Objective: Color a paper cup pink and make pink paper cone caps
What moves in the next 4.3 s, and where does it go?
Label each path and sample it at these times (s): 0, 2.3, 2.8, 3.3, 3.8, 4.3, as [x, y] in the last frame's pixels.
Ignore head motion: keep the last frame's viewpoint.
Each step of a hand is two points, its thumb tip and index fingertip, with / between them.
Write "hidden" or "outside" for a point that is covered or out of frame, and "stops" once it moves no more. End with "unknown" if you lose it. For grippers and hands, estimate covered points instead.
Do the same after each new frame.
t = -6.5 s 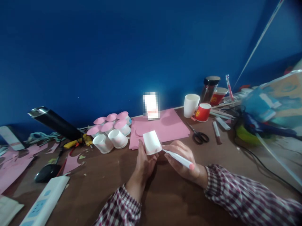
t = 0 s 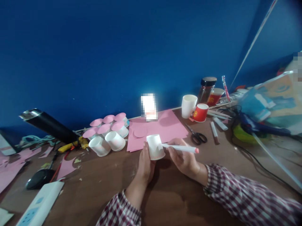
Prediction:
white marker with pink end: [181, 148] [177, 152] [176, 152] [176, 151] stops

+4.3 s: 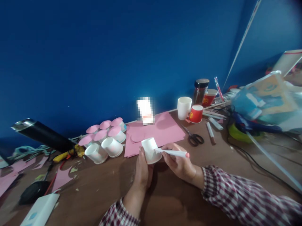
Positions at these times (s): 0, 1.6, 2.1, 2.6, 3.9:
white paper cup: [151, 151] hidden hidden [154, 150] [157, 151]
white marker with pink end: [173, 153] [173, 159] [172, 158] [173, 157] [175, 155]

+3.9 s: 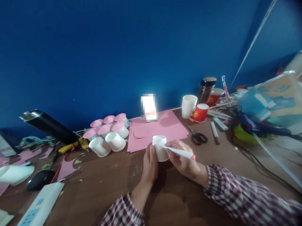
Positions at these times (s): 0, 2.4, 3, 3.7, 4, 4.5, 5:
white paper cup: [160, 148] [154, 145] [152, 144] [154, 145] stops
white marker with pink end: [179, 152] [181, 150] [180, 148] [179, 145] stops
left hand: [154, 145]/[160, 148] [146, 142]/[155, 140] stops

